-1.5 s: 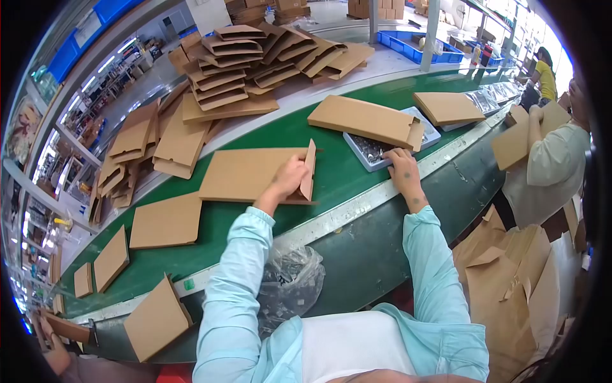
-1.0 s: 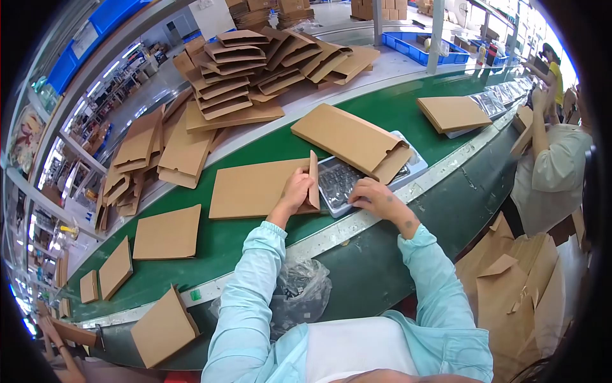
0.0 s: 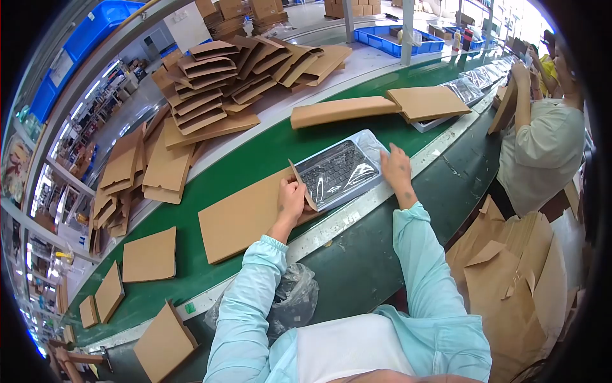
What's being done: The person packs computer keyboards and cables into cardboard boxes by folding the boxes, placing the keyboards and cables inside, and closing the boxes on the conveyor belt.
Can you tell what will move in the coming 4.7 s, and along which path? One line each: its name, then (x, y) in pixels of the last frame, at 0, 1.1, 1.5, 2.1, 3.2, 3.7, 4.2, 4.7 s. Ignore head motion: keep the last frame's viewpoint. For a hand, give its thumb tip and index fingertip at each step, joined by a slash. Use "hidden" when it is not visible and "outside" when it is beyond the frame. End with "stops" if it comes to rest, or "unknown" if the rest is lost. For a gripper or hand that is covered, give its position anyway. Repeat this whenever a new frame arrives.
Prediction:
flat brown cardboard box: (251, 215) (174, 251) (164, 271) (147, 284) (187, 261) (162, 289) stops
plastic-wrapped keyboard: (335, 172) (165, 236) (161, 250) (154, 259) (228, 252) hidden hidden hidden
flat brown cardboard box: (344, 112) (344, 112) (344, 112) (344, 112) (344, 112) (295, 146) (211, 118) (154, 133)
coiled black cable: hidden hidden (280, 291) (204, 247) hidden hidden hidden hidden
left hand: (304, 182)/(308, 190) (142, 215)/(148, 205) (169, 235)/(155, 217) (171, 231)/(164, 220) (235, 240)/(232, 229) (321, 255)/(316, 236) stops
right hand: (384, 150)/(388, 144) (292, 295)/(288, 287) (288, 300)/(285, 293) (223, 250)/(227, 240) (284, 204)/(281, 186) (338, 169)/(330, 152) (205, 151)/(190, 141) (164, 194)/(152, 186)

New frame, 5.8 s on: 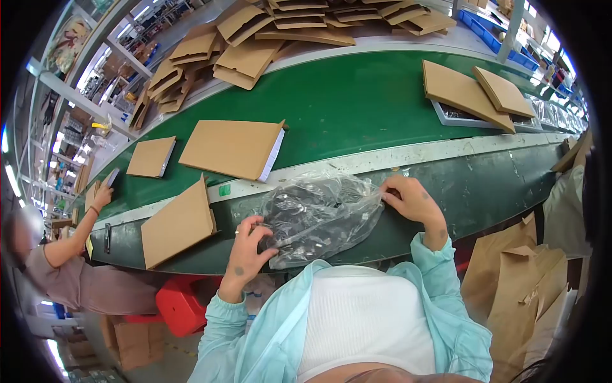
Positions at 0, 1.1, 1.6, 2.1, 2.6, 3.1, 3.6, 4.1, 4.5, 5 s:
clear plastic bag: (316, 218) (370, 195) (325, 218) (341, 229) (324, 226) stops
bunch of black cables: (308, 215) (374, 197) (358, 190) (366, 195) (358, 205) stops
flat brown cardboard box: (464, 94) (464, 94) (464, 94) (438, 91) (392, 42) (316, 114) (310, 99) (316, 97) (316, 104) (309, 109)
plastic-wrapped keyboard: (473, 115) (473, 115) (473, 115) (473, 115) (473, 115) (473, 115) (427, 109) (417, 116) (412, 119) (406, 118)
left hand: (275, 253)/(269, 232) (381, 184)/(375, 174) (273, 242)/(283, 220) (353, 222)/(364, 175) (341, 178)/(338, 128) (308, 165)/(307, 162) (366, 100)/(360, 111) (368, 103)/(359, 116) (372, 107)/(362, 124) (362, 109)/(356, 126)
right hand: (385, 197)/(384, 191) (397, 192)/(396, 181) (389, 218)/(385, 205) (480, 120)/(479, 108) (461, 95)/(466, 76) (354, 115)/(354, 131) (448, 129)/(447, 123) (434, 132)/(432, 128) (431, 132)/(431, 128) (428, 132)/(429, 129)

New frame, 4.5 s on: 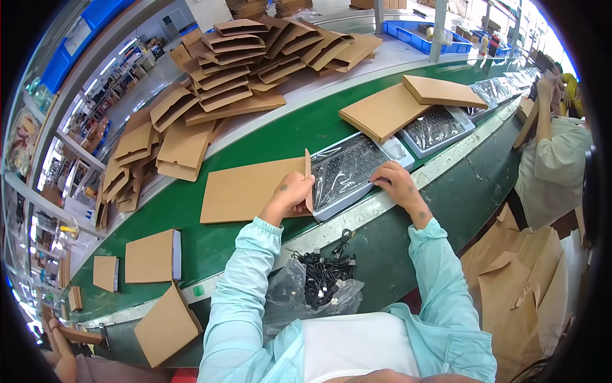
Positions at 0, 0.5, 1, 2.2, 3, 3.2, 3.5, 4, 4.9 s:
flat brown cardboard box: (256, 191) (250, 198) (266, 204) (141, 258) (150, 281) (148, 280) (156, 274) (166, 258) (146, 264)
plastic-wrapped keyboard: (356, 172) (349, 175) (341, 171) (107, 267) (137, 287) (143, 281) (155, 269) (172, 253) (173, 255)
coiled black cable: hidden hidden hidden (296, 208) (218, 243) (217, 250) (225, 246) hidden hidden
left hand: (311, 177)/(306, 197) (302, 182)/(300, 201) (320, 176)/(319, 194) (163, 213)/(147, 197) (204, 230)/(190, 213) (209, 229)/(194, 212) (210, 224)/(198, 209) (197, 213)/(199, 207) (238, 203)/(232, 176)
right hand: (377, 183)/(376, 180) (374, 185)/(374, 182) (373, 176)/(371, 169) (297, 216)/(294, 205) (213, 242)/(215, 239) (217, 253)/(213, 244) (224, 250)/(217, 231) (228, 241)/(227, 230) (351, 185)/(347, 178)

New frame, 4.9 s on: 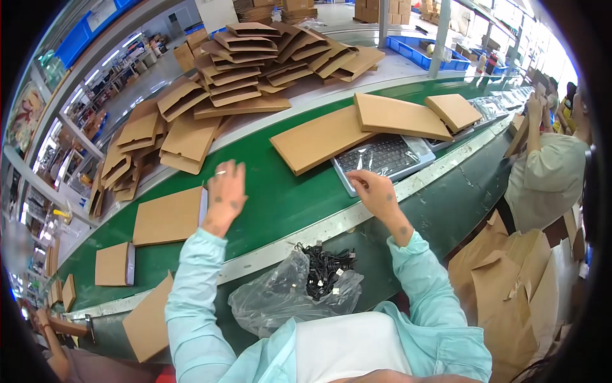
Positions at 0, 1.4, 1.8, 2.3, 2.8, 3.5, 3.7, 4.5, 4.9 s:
flat brown cardboard box: (320, 139) (262, 196) (244, 193) (250, 194) (265, 201) (271, 202) (211, 190) (182, 202) (179, 209)
plastic-wrapped keyboard: (382, 159) (382, 159) (367, 171) (355, 173) (355, 171) (298, 190) (227, 178) (180, 173) (180, 191)
coiled black cable: hidden hidden hidden hidden hidden hidden hidden (343, 220) (269, 201)
left hand: (243, 195)/(240, 168) (323, 208)/(313, 201) (284, 181)/(285, 190) (294, 183)/(295, 193) (317, 175)/(318, 184) (274, 166)/(280, 169) (195, 163)/(203, 160) (176, 171)/(162, 160) (186, 179)/(174, 171)
right hand: (354, 182)/(350, 175) (329, 188)/(327, 183) (380, 189)/(378, 182) (363, 192)/(363, 188) (365, 179)/(365, 168) (314, 188)/(297, 187) (322, 236)/(315, 222) (355, 214)/(352, 208) (292, 200)/(288, 185)

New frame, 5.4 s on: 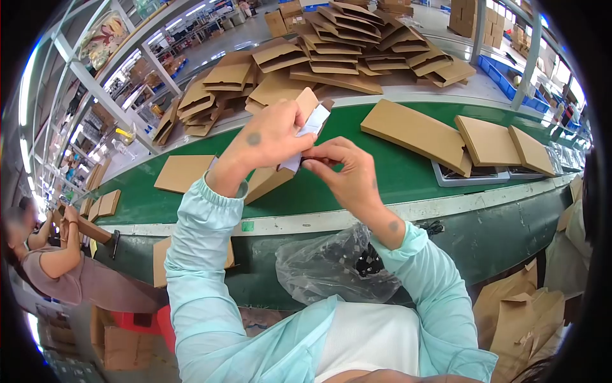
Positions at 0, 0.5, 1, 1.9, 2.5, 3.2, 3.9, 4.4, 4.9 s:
flat brown cardboard box: (277, 158) (312, 150) (279, 155) stops
plastic-wrapped keyboard: (308, 132) (336, 143) (330, 151) stops
flat brown cardboard box: (415, 135) (415, 135) (401, 126) (375, 143) (357, 150) (361, 146) (366, 154) (353, 163) (362, 165)
plastic-wrapped keyboard: (471, 175) (471, 175) (471, 175) (453, 171) (447, 169) (443, 174) (443, 179) (435, 183) (437, 180)
left hand: (311, 138)/(296, 122) (327, 152)/(318, 135) (361, 177)/(360, 157) (399, 170)/(386, 175) (399, 154)/(395, 166) (390, 160)/(384, 169) (398, 164)/(392, 175) (386, 167)/(381, 178) (407, 166)/(404, 178)
right hand: (310, 161)/(309, 149) (352, 186)/(350, 163) (447, 162)/(450, 157) (466, 188)/(469, 180) (454, 186)/(457, 182) (450, 192)/(453, 187) (448, 190)/(451, 186) (445, 192)/(448, 188) (436, 192)/(439, 189)

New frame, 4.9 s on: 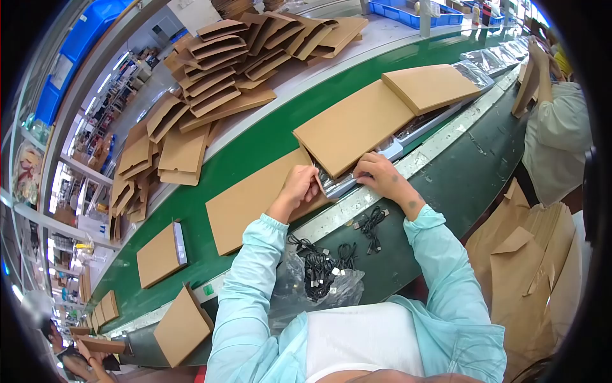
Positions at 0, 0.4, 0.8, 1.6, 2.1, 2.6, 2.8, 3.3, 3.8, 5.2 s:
flat brown cardboard box: (260, 201) (265, 197) (243, 208) (161, 221) (159, 228) (155, 240) (157, 241) (156, 243) (161, 239) (139, 276)
plastic-wrapped keyboard: (346, 174) (352, 165) (307, 173) (129, 199) (126, 201) (134, 215) (144, 220) (152, 222) (159, 220) hidden
coiled black cable: hidden hidden hidden (333, 223) (342, 207) (257, 202) (173, 228) (164, 249) hidden hidden
flat brown cardboard box: (354, 126) (354, 126) (354, 126) (354, 126) (354, 126) (354, 126) (354, 126) (354, 126) (354, 126) (183, 198)
left hand: (316, 169)/(318, 183) (313, 159)/(320, 172) (293, 175)/(297, 191) (119, 200)/(116, 178) (132, 219)/(119, 195) (138, 219)/(126, 200) (145, 220)/(134, 201) (150, 226)/(143, 206) (160, 223)/(148, 203) (146, 206)/(123, 197)
right hand: (360, 180)/(360, 176) (394, 146)/(396, 144) (328, 170)/(327, 174) (333, 219)/(327, 212) (349, 211)/(339, 203) (254, 209)/(247, 198) (174, 234)/(165, 225) (170, 260)/(163, 257) (176, 252)/(169, 245) (319, 151)/(318, 130)

